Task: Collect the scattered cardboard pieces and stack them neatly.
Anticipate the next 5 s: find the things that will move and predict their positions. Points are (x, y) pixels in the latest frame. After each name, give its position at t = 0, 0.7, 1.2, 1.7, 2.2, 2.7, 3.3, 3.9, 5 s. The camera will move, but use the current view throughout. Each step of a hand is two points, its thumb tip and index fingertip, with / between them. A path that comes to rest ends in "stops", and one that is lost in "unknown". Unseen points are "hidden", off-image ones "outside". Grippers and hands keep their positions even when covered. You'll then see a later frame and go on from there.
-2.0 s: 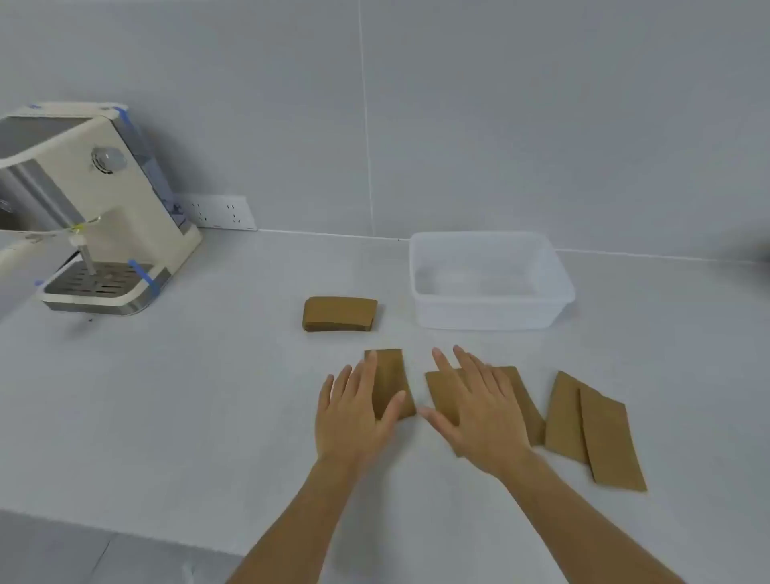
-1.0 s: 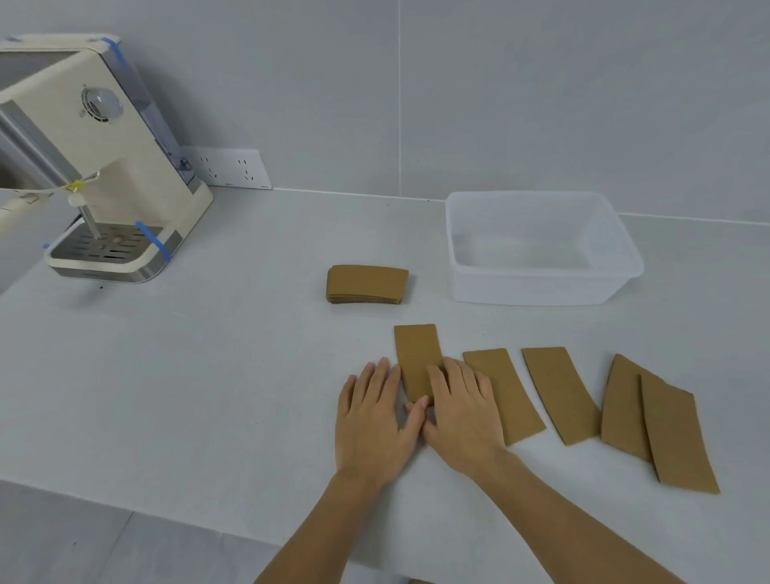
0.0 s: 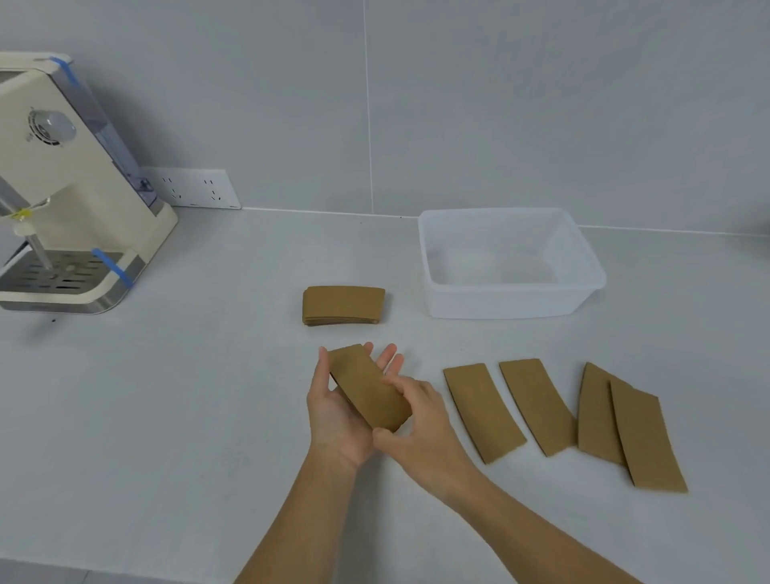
brown cardboard sleeve: (369, 388) (391, 401) (393, 403) (402, 401) hidden hidden hidden hidden hidden
brown cardboard sleeve: (484, 411) (484, 411) (481, 401) (447, 384) (427, 392) (471, 423) (482, 424) (494, 418) hidden
brown cardboard sleeve: (539, 405) (539, 405) (539, 405) (539, 405) (539, 405) (539, 405) (532, 398) (534, 371) (523, 415)
left hand: (329, 344)/(379, 345) (365, 354)/(405, 353) (370, 354)/(408, 355) (381, 349)/(422, 354) (411, 351)/(448, 353) (440, 364)/(467, 369) (444, 368)/(466, 369) (445, 357)/(473, 359) (517, 374)/(530, 378)
right hand: (374, 430)/(375, 375) (453, 384)/(479, 359) (460, 409)/(479, 389) (426, 374)/(439, 353) (408, 396)/(422, 370) (455, 398)/(456, 386) (504, 410)/(536, 388) (512, 366)/(525, 339) (505, 419)/(506, 388)

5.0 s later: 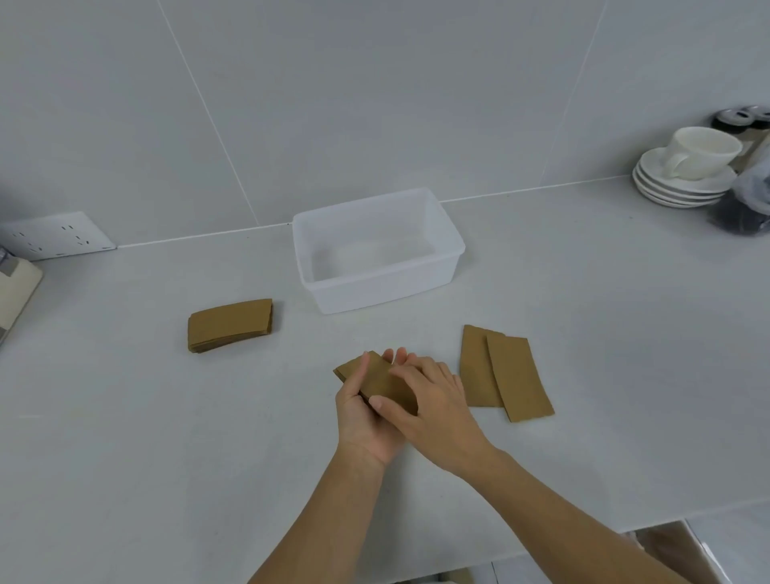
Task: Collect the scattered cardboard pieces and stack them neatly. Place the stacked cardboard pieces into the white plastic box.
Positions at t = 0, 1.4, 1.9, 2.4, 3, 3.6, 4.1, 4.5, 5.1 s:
brown cardboard sleeve: (519, 377) (406, 360) (390, 373) (388, 380) (379, 379) hidden hidden hidden hidden
brown cardboard sleeve: (479, 366) (479, 366) (479, 366) (482, 359) (471, 363) (380, 358) (376, 370) (393, 384) (418, 399)
left hand: (379, 351)/(400, 351) (376, 334)/(423, 334) (381, 340)/(402, 338) (376, 337)/(390, 337) (364, 337)/(381, 336) (352, 334)/(391, 333) (366, 332)/(388, 332) (397, 342)/(407, 344) (451, 372)/(462, 370)
right hand: (371, 395)/(380, 365) (403, 380)/(411, 347) (386, 388)/(393, 364) (452, 354)/(498, 338) (455, 375)/(489, 347) (379, 381)/(379, 346) (375, 389)/(374, 360) (408, 350)/(408, 339) (420, 357)/(411, 335)

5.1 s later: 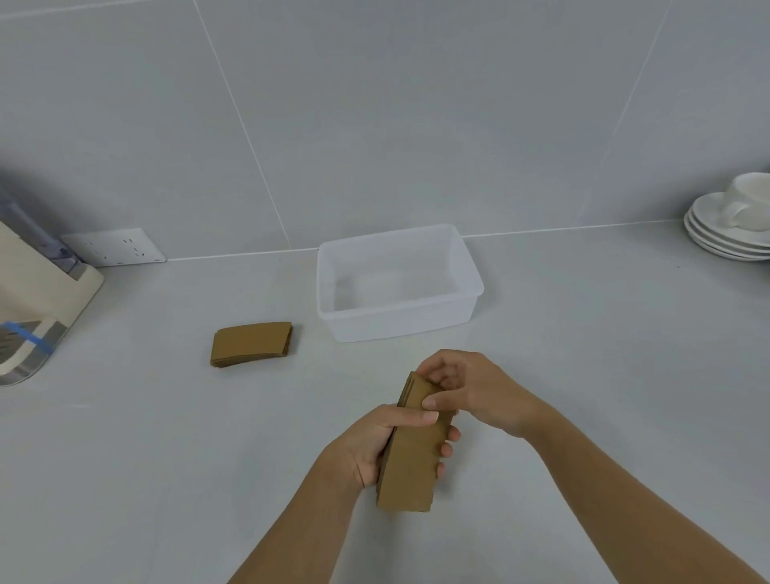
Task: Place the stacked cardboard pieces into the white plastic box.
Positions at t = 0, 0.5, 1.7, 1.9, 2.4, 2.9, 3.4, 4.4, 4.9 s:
brown cardboard sleeve: (415, 444) (437, 373) (356, 371) (313, 353) (231, 324) (232, 330) (234, 332) hidden hidden
stack of brown cardboard sleeves: (251, 343) (251, 343) (251, 343) (251, 343) (251, 343) (251, 343) (245, 348) (233, 353) (223, 352)
left hand: (446, 424)/(463, 421) (418, 394)/(427, 380) (325, 384)/(308, 353) (289, 369)/(280, 343) (213, 332)/(207, 318) (212, 332)/(208, 327) (232, 326)/(218, 334) (205, 334)/(215, 347) (188, 335)/(200, 327)
right hand: (418, 403)/(412, 379) (456, 350)/(460, 330) (384, 350)/(391, 339) (347, 334)/(352, 324) (273, 313)/(282, 314) (268, 325)/(280, 331) (252, 328)/(287, 326) (246, 334)/(257, 335) (253, 319)/(247, 325)

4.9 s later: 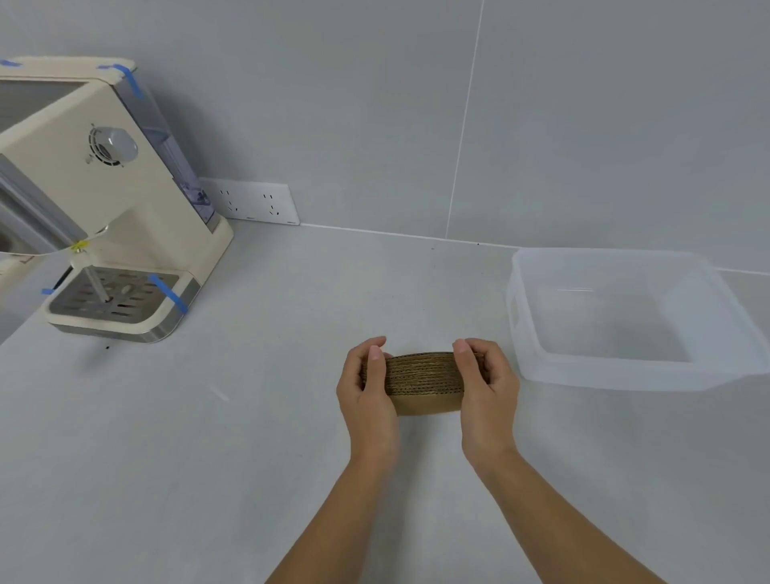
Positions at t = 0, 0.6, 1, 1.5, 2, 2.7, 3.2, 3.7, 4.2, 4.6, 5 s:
stack of brown cardboard sleeves: (425, 383) (430, 395) (429, 391) (427, 407) (424, 407) (428, 407) (483, 333) (636, 264) (612, 291) (601, 291) (600, 293)
left hand: (374, 346)/(390, 340) (386, 359)/(400, 361) (382, 354)/(395, 372) (398, 373)/(404, 380) (396, 437)/(385, 381) (391, 426)/(386, 392) (437, 350)/(426, 311) (587, 259)/(569, 259) (575, 284)/(558, 284) (563, 288)/(561, 286) (557, 294)/(559, 293)
right hand: (457, 343)/(450, 351) (462, 359)/(457, 357) (465, 355)/(460, 366) (459, 375)/(455, 383) (459, 374)/(452, 382) (461, 429)/(473, 391) (527, 357)/(548, 318) (681, 270)/(680, 264) (643, 290)/(642, 291) (624, 290)/(624, 296) (623, 293)/(630, 298)

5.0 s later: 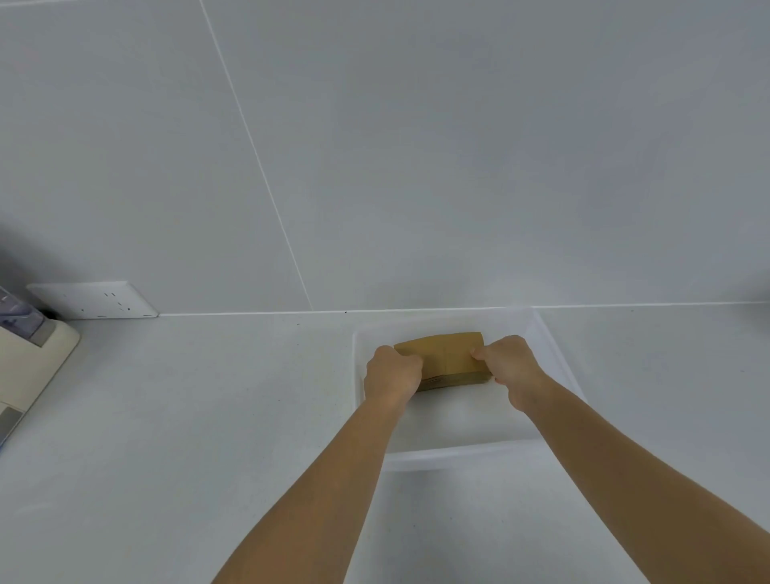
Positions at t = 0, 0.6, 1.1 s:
left hand: (408, 365)/(405, 366) (409, 362)/(406, 364) (419, 346)/(410, 351)

